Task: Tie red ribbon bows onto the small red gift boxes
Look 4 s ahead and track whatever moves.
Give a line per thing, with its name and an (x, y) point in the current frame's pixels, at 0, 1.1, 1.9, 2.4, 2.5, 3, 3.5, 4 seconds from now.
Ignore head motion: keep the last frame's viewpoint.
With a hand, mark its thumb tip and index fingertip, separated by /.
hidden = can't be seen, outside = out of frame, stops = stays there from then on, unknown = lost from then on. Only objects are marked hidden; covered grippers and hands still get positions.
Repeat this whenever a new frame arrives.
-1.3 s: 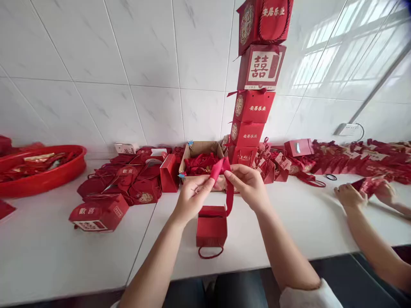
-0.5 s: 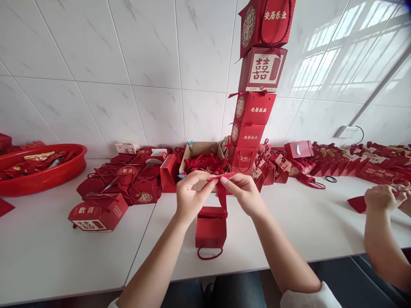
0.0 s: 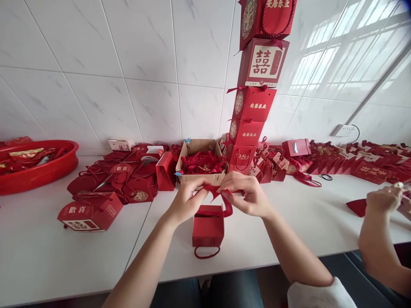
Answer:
red satin ribbon: (216, 192) (210, 205) (209, 212) (210, 212) (210, 212) (213, 213) (213, 213) (210, 212)
left hand: (208, 188)/(213, 193) (170, 214)/(173, 201) (176, 242)/(178, 231) (167, 235)/(168, 232) (168, 231)/(165, 236) (202, 218)/(208, 198) (203, 218)/(205, 187) (193, 212)/(190, 225)
right hand: (225, 194)/(218, 196) (253, 204)/(250, 203) (243, 226)/(243, 233) (254, 224)/(253, 231) (251, 224)/(249, 230) (221, 223)/(220, 197) (216, 220)/(214, 190) (224, 219)/(225, 221)

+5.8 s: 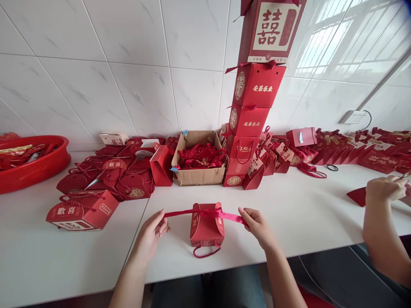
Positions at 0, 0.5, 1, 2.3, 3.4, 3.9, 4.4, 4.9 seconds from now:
small red gift box with cord handle: (207, 226) (207, 227) (208, 226) (203, 238) (206, 224) (206, 226) (204, 225) (208, 221)
red satin ribbon: (207, 213) (207, 214) (206, 214) (200, 213) (206, 218) (200, 213) (199, 217) (209, 214)
left hand: (166, 211)/(163, 227) (166, 218)/(164, 231) (159, 224)/(163, 237) (200, 162)/(195, 163) (199, 220)/(191, 215) (200, 216)/(193, 217) (199, 218)/(192, 224) (198, 217)/(191, 224)
right hand: (238, 208)/(248, 224) (244, 227)/(241, 233) (250, 228)/(256, 240) (229, 167)/(237, 169) (223, 214)/(222, 204) (200, 231)/(197, 203) (200, 232)/(199, 203) (224, 216)/(227, 207)

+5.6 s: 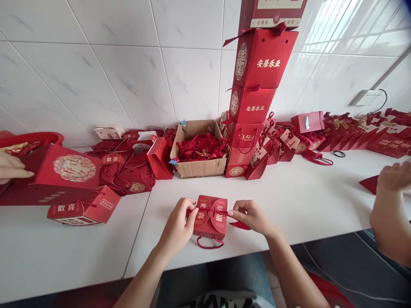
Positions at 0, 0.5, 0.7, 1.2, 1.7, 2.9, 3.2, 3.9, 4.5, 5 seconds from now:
red satin ribbon: (211, 211) (214, 210) (216, 209) (229, 199) (227, 202) (226, 198) (227, 199) (221, 205) (221, 213) (220, 214)
left hand: (195, 208)/(193, 213) (197, 212)/(195, 218) (196, 213)/(195, 217) (222, 203)/(225, 205) (215, 197)/(216, 201) (224, 202)/(231, 199) (226, 205)/(228, 199) (214, 199)/(216, 200) (213, 203)/(216, 203) (202, 208)/(198, 220)
right hand: (228, 211)/(237, 218) (240, 207)/(240, 214) (235, 201)/(229, 204) (245, 197)/(248, 192) (237, 211)/(234, 199) (241, 195)/(231, 196) (240, 193)/(231, 193) (217, 209)/(216, 205) (216, 206)/(213, 206) (216, 209)/(212, 213)

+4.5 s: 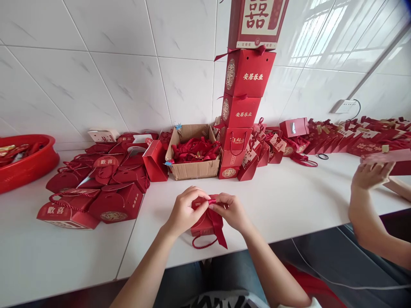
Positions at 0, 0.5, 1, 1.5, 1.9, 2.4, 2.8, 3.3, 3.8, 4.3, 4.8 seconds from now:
red satin ribbon: (213, 210) (212, 212) (213, 212) (207, 211) (209, 198) (207, 200) (205, 201) (206, 203) (208, 206) (207, 207) (205, 213)
left hand: (206, 200)/(208, 201) (196, 207)/(192, 219) (194, 206)/(184, 219) (204, 206)/(198, 220) (201, 186)/(208, 185) (199, 206)/(200, 207) (202, 206)/(202, 207) (203, 204)/(203, 207) (204, 202)/(204, 206) (202, 203)/(201, 200) (200, 213)/(204, 215)
right hand: (209, 204)/(207, 205) (209, 207)/(205, 211) (211, 207)/(208, 211) (208, 209)/(202, 210) (206, 206)/(208, 218) (209, 206)/(213, 204) (210, 207)/(207, 204) (210, 207)/(204, 205) (210, 204)/(207, 211) (209, 205)/(209, 219) (214, 206)/(210, 198)

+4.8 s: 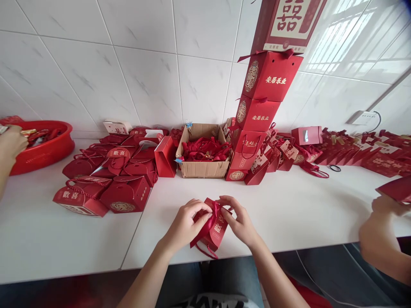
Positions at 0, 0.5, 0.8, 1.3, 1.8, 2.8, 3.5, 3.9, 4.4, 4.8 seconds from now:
red satin ribbon: (213, 214) (215, 218) (214, 219) (209, 220) (210, 221) (212, 223) (211, 222) (211, 222) (210, 221) (209, 219)
right hand: (222, 207)/(219, 199) (224, 212)/(221, 199) (219, 213)/(217, 212) (222, 216)/(208, 220) (223, 217)/(211, 222) stops

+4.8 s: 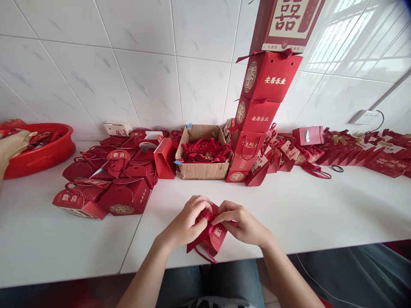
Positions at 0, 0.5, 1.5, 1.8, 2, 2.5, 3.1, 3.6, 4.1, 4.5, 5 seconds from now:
left hand: (205, 215)/(213, 218) (203, 223)/(210, 222) (214, 216)/(205, 221) (214, 217)/(205, 223) (213, 219)/(203, 225) (215, 215)/(201, 224) (214, 216)/(201, 225) (217, 214)/(212, 222) (215, 217)/(208, 225) (212, 209)/(213, 220) (210, 208)/(200, 222)
right hand: (224, 222)/(210, 227) (223, 221)/(211, 228) (221, 219)/(218, 215) (224, 213)/(221, 210) (228, 209)/(226, 205) (227, 209)/(225, 206) (230, 205)/(230, 202) (225, 204)/(225, 203) (228, 200)/(230, 201) (229, 207)/(223, 204) (215, 224)/(214, 227)

